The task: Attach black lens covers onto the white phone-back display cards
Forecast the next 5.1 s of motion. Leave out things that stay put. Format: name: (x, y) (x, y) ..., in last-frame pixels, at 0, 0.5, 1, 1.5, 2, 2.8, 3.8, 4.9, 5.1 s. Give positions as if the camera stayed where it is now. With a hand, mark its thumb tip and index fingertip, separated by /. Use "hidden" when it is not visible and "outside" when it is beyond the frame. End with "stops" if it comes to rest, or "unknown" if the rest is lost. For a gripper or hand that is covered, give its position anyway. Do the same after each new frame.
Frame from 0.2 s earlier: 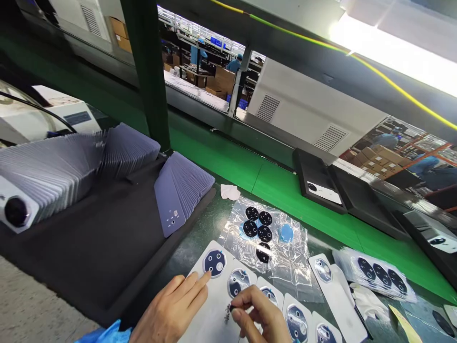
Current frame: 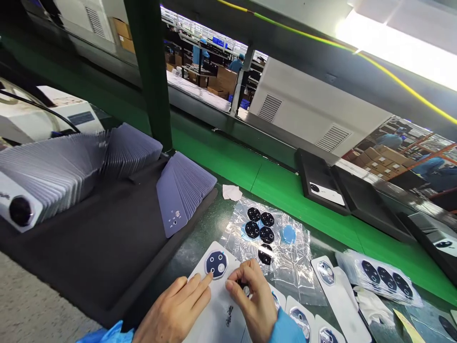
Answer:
small dark pick tool: hidden hidden hidden hidden (241, 257) (238, 263) hidden hidden (223, 255)
left hand: (197, 294)/(211, 292) (193, 289)/(211, 290) (191, 289)/(210, 292) (190, 293)/(210, 292) (199, 295)/(209, 294) (204, 281)/(212, 279) (189, 277)/(210, 280) (197, 274)/(211, 281) (209, 268)/(212, 274)
right hand: (228, 279)/(227, 286) (219, 262)/(212, 266) (219, 260)/(214, 266) (218, 258)/(216, 268) (241, 254)/(238, 261) (238, 275)/(233, 268) (220, 247)/(214, 251) (220, 248)/(217, 253) (223, 250)/(219, 260)

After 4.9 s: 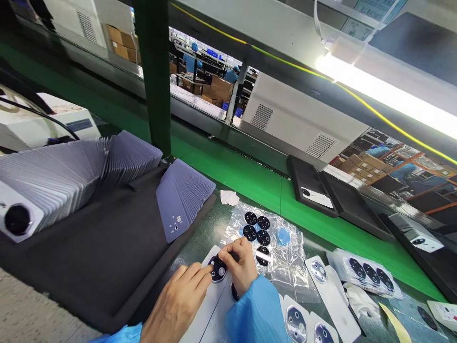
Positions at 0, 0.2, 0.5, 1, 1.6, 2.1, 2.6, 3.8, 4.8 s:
small dark pick tool: hidden (224, 257) (224, 270) (226, 275) (226, 275) (227, 276) (228, 274) (243, 272) (236, 256)
left hand: (202, 276)/(214, 283) (212, 270)/(214, 276) (220, 271)/(220, 280) (223, 276)/(224, 285) (226, 276)/(224, 287) (227, 276)/(226, 286) (229, 276)/(224, 287) (229, 252)/(222, 269) (226, 263)/(218, 275)
right hand: (220, 251)/(218, 256) (224, 252)/(220, 263) (224, 262)/(223, 271) (229, 267)/(225, 276) (229, 267)/(224, 274) (231, 269)/(225, 276) (232, 266)/(226, 277) (250, 277)/(241, 275) (239, 251)/(233, 262)

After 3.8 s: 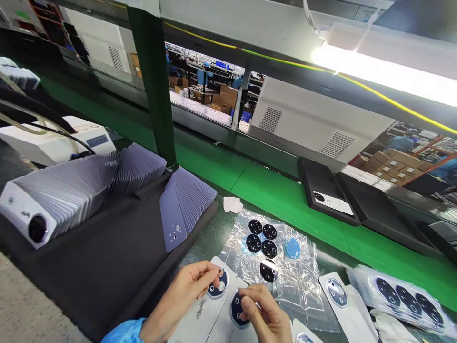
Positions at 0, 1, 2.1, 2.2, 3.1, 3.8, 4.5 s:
small dark pick tool: (239, 291) (233, 270) (220, 276) (222, 275) (254, 294) stops
left hand: (224, 266)/(218, 285) (221, 278)/(213, 291) (222, 278)/(215, 293) (220, 278)/(214, 292) (208, 273)/(205, 284) (213, 275)/(210, 288) (213, 270)/(210, 288)
right hand: (245, 298)/(238, 294) (235, 265)/(230, 277) (227, 277)/(219, 283) (230, 273)/(224, 281) (261, 295)/(252, 305) stops

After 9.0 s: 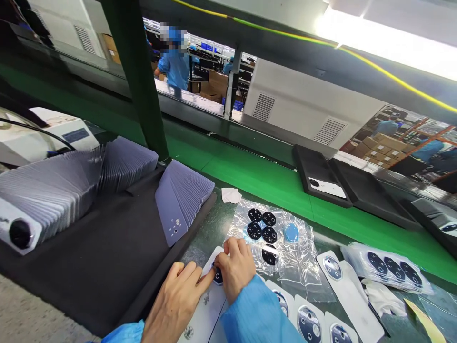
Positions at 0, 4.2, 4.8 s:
left hand: (202, 277)/(214, 272) outside outside
right hand: (212, 249)/(220, 261) outside (349, 339)/(342, 324)

